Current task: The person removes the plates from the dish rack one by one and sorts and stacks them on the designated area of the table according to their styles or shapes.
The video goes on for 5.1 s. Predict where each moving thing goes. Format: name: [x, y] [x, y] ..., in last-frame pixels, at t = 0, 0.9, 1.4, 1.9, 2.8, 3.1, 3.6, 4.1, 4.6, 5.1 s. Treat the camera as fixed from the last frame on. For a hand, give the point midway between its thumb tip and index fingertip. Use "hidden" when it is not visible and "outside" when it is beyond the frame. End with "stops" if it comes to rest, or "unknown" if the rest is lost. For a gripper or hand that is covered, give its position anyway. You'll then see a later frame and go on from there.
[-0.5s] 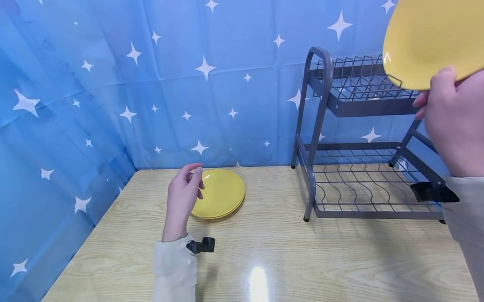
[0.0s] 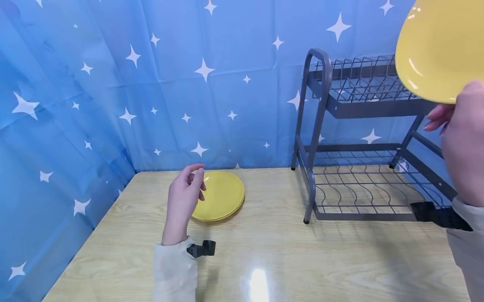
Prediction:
yellow plate: [450, 46] [414, 85] [387, 114] [367, 126] [295, 154] [288, 158] [283, 159] [273, 157] [246, 146] [221, 143]
left hand: [209, 167] [215, 167] [219, 168] [225, 169] [255, 181] [253, 184] [250, 181] [240, 174] [221, 169] [204, 167]
right hand: [459, 87] [422, 139] [385, 175] [372, 178] [329, 191] [321, 192] [316, 192] [309, 193] [314, 184] [317, 183]

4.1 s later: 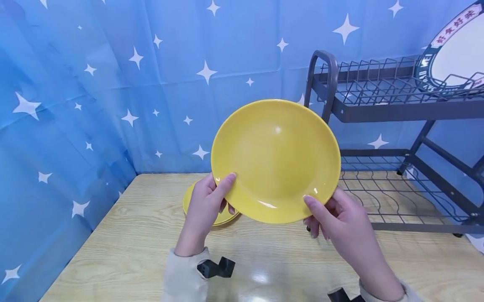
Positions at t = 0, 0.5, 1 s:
yellow plate: [276, 161] [248, 149] [222, 146]
left hand: [242, 179] [221, 172] [204, 170]
right hand: [313, 200] [319, 190] [322, 190]

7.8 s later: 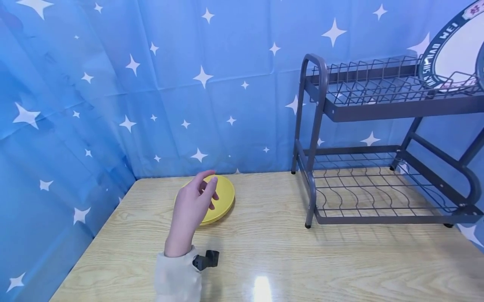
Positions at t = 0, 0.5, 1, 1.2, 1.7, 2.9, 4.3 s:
white plate with green lettered rim: hidden hidden hidden [389, 123] [342, 148] [286, 177] [272, 188]
left hand: [221, 175] [216, 165] [231, 171] [232, 173] [247, 181] [259, 189] [256, 194]

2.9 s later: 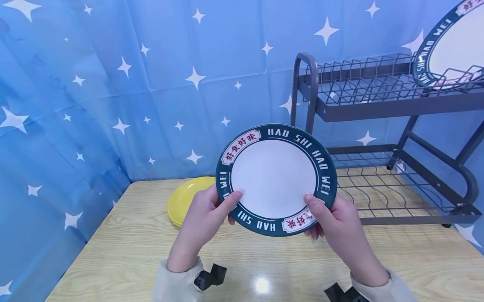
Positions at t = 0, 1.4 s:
white plate with green lettered rim: [275, 180] [265, 190]
right hand: [311, 194] [413, 159]

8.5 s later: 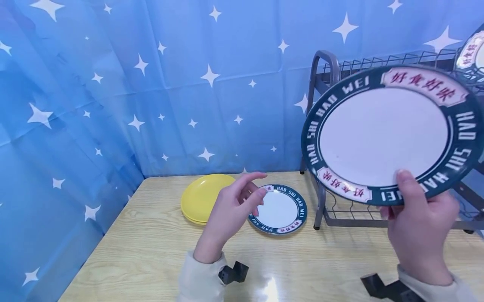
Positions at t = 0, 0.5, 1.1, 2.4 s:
white plate with green lettered rim: [389, 136] [341, 160] [315, 173] [305, 177]
left hand: [273, 183] [284, 190] [277, 193] [273, 185]
right hand: [411, 164] [375, 179] [350, 188] [342, 189]

